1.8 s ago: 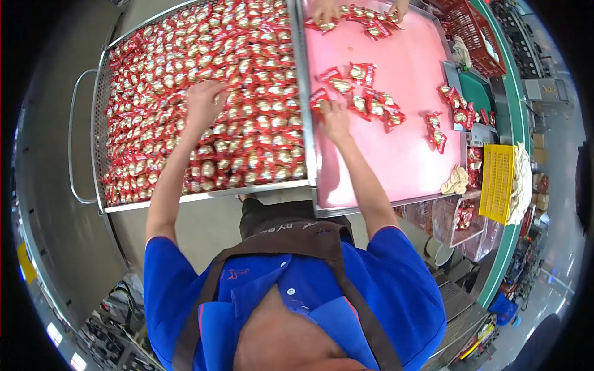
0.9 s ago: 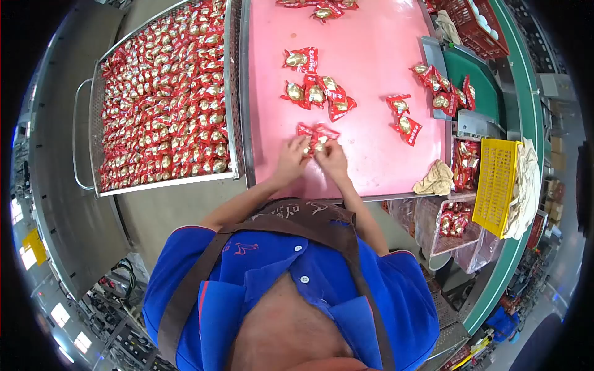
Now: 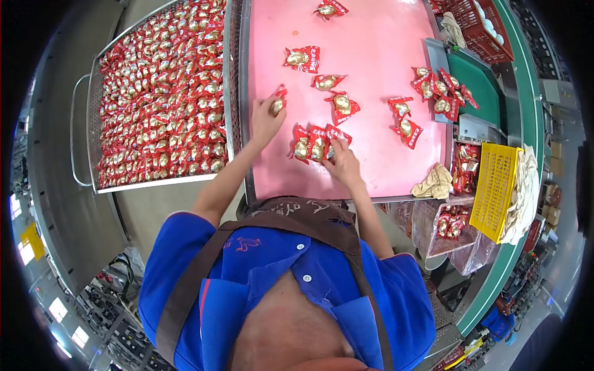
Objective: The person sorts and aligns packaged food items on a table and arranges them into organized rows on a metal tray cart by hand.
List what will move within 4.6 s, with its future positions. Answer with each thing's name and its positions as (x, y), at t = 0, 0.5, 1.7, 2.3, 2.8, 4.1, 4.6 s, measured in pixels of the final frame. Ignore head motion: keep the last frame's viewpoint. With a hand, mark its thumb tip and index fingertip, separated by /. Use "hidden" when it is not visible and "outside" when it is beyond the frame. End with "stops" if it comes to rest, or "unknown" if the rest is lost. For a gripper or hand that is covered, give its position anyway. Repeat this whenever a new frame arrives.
red and gold egg packet: (317, 146) (317, 146) (304, 156) (261, 137) (100, 168) hidden hidden
red and gold egg packet: (300, 145) (300, 145) (288, 153) (241, 133) (96, 172) hidden hidden
red and gold egg packet: (336, 141) (338, 148) (318, 159) (279, 138) (101, 166) hidden hidden
red and gold egg packet: (278, 100) (289, 148) (270, 138) (242, 117) (102, 170) hidden hidden
red and gold egg packet: (343, 107) (359, 106) (334, 160) (302, 131) (118, 154) hidden hidden
red and gold egg packet: hidden hidden hidden hidden hidden (332, 132) (411, 131)
left hand: (283, 113)/(280, 100) (305, 124)/(303, 117) (285, 164)/(287, 144) (255, 144)/(261, 129) (106, 174)/(100, 165) (128, 127)/(125, 120) (244, 110)/(227, 94)
right hand: (327, 157)/(335, 137) (354, 113)/(362, 104) (331, 168)/(330, 152) (290, 147)/(282, 126) (118, 169)/(106, 160) (219, 143)/(218, 129) (405, 127)/(423, 124)

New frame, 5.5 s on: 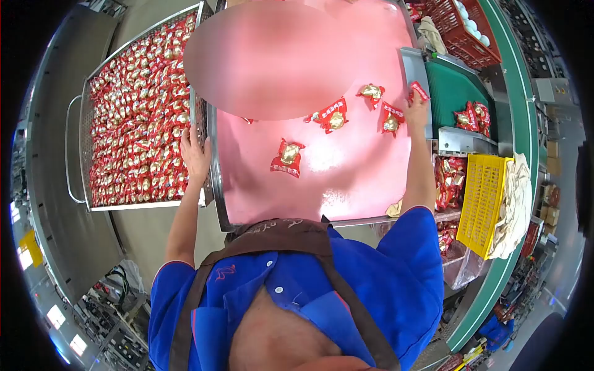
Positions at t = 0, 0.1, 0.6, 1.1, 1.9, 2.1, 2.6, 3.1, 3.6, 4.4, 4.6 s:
red and gold egg packet: (289, 157) (289, 157) (289, 157) (285, 166) (266, 169) stops
red and gold egg packet: (418, 93) (398, 97) (377, 143) (311, 173) (297, 170) stops
red and gold egg packet: (391, 120) (391, 120) (391, 120) (391, 120) (341, 147) (343, 146) (303, 163) (299, 165) (339, 161) (358, 151) (323, 157)
left hand: (208, 139)/(192, 125) (207, 139)/(193, 125) (282, 121)/(284, 114) (278, 166)/(278, 159) (288, 121)/(290, 105) (267, 157)/(269, 142) (287, 167)/(298, 165) (283, 164)/(295, 168) (259, 112)/(252, 105) (249, 173)/(249, 165) (254, 180)/(254, 171)
right hand: (402, 100)/(415, 89) (388, 106)/(398, 93) (367, 149)/(380, 139) (306, 182)/(318, 170) (330, 161)/(351, 144) (331, 165)/(354, 147) (301, 190)/(315, 158) (292, 202)/(296, 180) (331, 186)/(342, 169) (351, 162)/(359, 155) (324, 173)/(320, 162)

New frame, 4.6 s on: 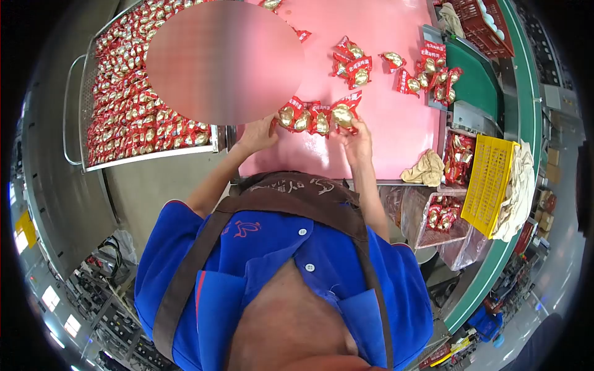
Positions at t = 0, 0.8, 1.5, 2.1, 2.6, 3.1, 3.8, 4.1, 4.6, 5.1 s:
red and gold egg packet: (345, 111) (317, 124) (323, 131) (327, 136) (363, 139) (363, 124) (477, 161) hidden hidden hidden
bunch of red and gold egg packets: hidden (434, 72) (434, 72) (434, 72) (434, 72) (434, 72) (434, 72) (436, 70) (395, 66) (322, 55)
left hand: (275, 125)/(276, 115) (319, 131)/(320, 128) (318, 131)/(317, 128) (313, 137)/(312, 134) (318, 143)/(318, 145) (347, 129)/(348, 126) (257, 108)/(258, 104) (260, 105)/(261, 101) (265, 110)/(265, 107) (257, 115)/(257, 110)
right hand: (353, 120)/(348, 111) (331, 124)/(337, 108) (329, 121)/(328, 118) (323, 135)/(326, 134) (390, 126)/(389, 128) (350, 143)/(370, 127) (458, 163)/(478, 168) (463, 82)/(477, 77) (394, 48)/(409, 47) (379, 78)/(384, 71)

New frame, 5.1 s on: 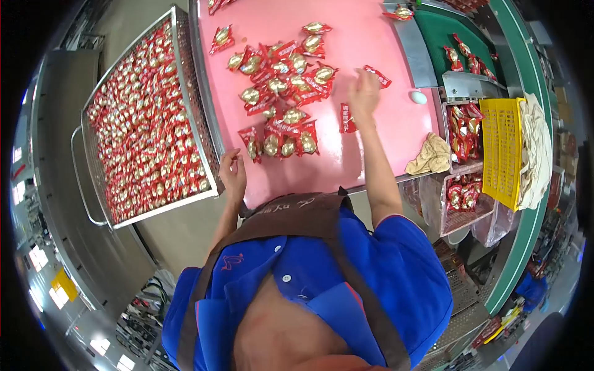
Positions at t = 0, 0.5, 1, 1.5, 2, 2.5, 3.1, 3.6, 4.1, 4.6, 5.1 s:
red and gold egg packet: (272, 141) (272, 141) (272, 141) (272, 141) (271, 137) (269, 168) (132, 203) (106, 180) (110, 180) hidden hidden
red and gold egg packet: (307, 139) (307, 139) (307, 139) (307, 139) (299, 140) (296, 169) (140, 194) (110, 175) (114, 174) hidden hidden
red and gold egg packet: (289, 145) (289, 145) (289, 145) (289, 145) (286, 143) (284, 170) (137, 198) (110, 177) (114, 177) hidden hidden
red and gold egg packet: (251, 144) (248, 141) (252, 137) (256, 145) (258, 131) (259, 160) (134, 198) (105, 181) (107, 182) hidden hidden
red and gold egg packet: (349, 118) (349, 118) (359, 106) (346, 113) (340, 106) (343, 141) (196, 132) (144, 141) hidden hidden hidden
red and gold egg packet: (375, 78) (345, 106) (323, 133) (323, 133) (313, 127) (313, 162) (147, 178) (114, 169) hidden hidden hidden
red and gold egg packet: hidden hidden hidden hidden hidden hidden hidden hidden hidden (209, 148) (292, 125)
left hand: (241, 155)/(240, 150) (265, 161)/(254, 146) (259, 150)/(248, 144) (258, 163)/(244, 150) (279, 156)/(282, 137) (275, 182)/(282, 172) (138, 208)/(130, 202) (107, 190)/(106, 180) (110, 183)/(109, 177) (111, 165)/(110, 160) (250, 99)/(253, 87)
right hand: (349, 79)/(352, 70) (339, 122)/(344, 113) (355, 124)/(356, 111) (332, 138)/(341, 132) (304, 154)/(294, 135) (297, 186)/(291, 167) (147, 205)/(133, 194) (112, 188)/(109, 176) (115, 191)/(106, 177) (193, 171)/(192, 164) (294, 125)/(305, 119)

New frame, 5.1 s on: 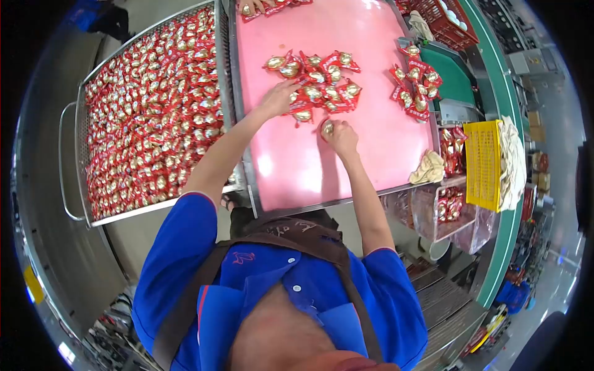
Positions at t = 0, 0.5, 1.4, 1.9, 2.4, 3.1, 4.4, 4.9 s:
red and gold egg packet: (328, 128) (367, 139) (329, 148) (329, 148) (329, 148) (330, 148) (129, 162) (101, 149)
red and gold egg packet: (293, 96) (291, 146) (316, 150) (316, 150) (316, 150) (316, 150) (121, 170) (95, 155)
red and gold egg packet: hidden (357, 93) (357, 136) (347, 146) (347, 146) (344, 143) (126, 158) (98, 147)
red and gold egg packet: hidden (313, 94) (311, 93) (298, 145) (299, 147) (299, 148) (118, 175) (92, 155)
red and gold egg packet: hidden hidden hidden (324, 96) (378, 146) (361, 141) (134, 145) (105, 140)
red and gold egg packet: (302, 114) (302, 114) (302, 114) (302, 114) (303, 110) (281, 150) (106, 185) (83, 159)
left hand: (289, 98)/(295, 88) (299, 137)/(286, 138) (316, 101)/(314, 85) (304, 162)/(301, 142) (309, 112)/(296, 105) (301, 164)/(300, 148) (120, 184)/(114, 169) (91, 165)/(92, 152)
right hand: (327, 128)/(336, 125) (360, 154)/(363, 146) (356, 139)/(359, 136) (323, 94)/(336, 91) (372, 155)/(375, 143) (348, 164)/(345, 144) (139, 167)/(124, 159) (99, 159)/(96, 149)

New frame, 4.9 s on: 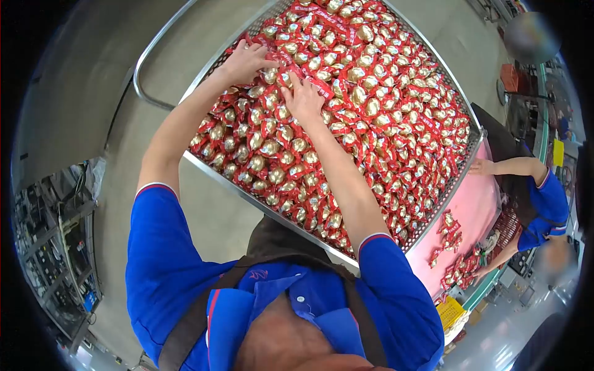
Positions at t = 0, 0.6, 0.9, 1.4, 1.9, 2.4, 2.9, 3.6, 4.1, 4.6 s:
red and gold egg packet: (290, 78) (300, 87) hidden hidden hidden hidden hidden hidden hidden hidden
red and gold egg packet: (274, 70) (287, 77) hidden hidden hidden hidden hidden hidden hidden hidden
red and gold egg packet: (304, 83) (320, 96) hidden hidden hidden hidden hidden hidden hidden hidden
red and gold egg packet: hidden hidden (442, 283) (442, 283) (441, 278) (434, 293) (417, 279) stops
red and gold egg packet: hidden hidden hidden (447, 243) (447, 243) (445, 238) (416, 276) stops
red and gold egg packet: hidden hidden (437, 286) (437, 286) (437, 286) (437, 286) (437, 286) (423, 284) stops
red and gold egg packet: hidden hidden hidden (443, 259) (443, 259) (443, 259) (443, 259) (444, 256) (417, 272) (413, 272)
red and gold egg packet: hidden hidden hidden (433, 262) (433, 262) (433, 262) (433, 262) (433, 262) (438, 259) (420, 282)
left hand: (251, 70)/(276, 62) (270, 67)/(272, 64) (302, 83)/(307, 68) (418, 260)/(427, 252) (419, 260)/(427, 254) (440, 240)/(454, 237) (409, 283)/(421, 278) (442, 261)/(447, 255) (419, 276)/(423, 273) (434, 252)/(443, 248)
right hand: (282, 90)/(291, 73) (301, 120)/(314, 94) (395, 245)/(403, 239) (436, 289)/(440, 289) (441, 275)/(446, 275) (430, 292)/(437, 292) (409, 286)/(419, 281) (420, 284)/(422, 284) (436, 272)/(442, 266) (417, 290)/(425, 286)

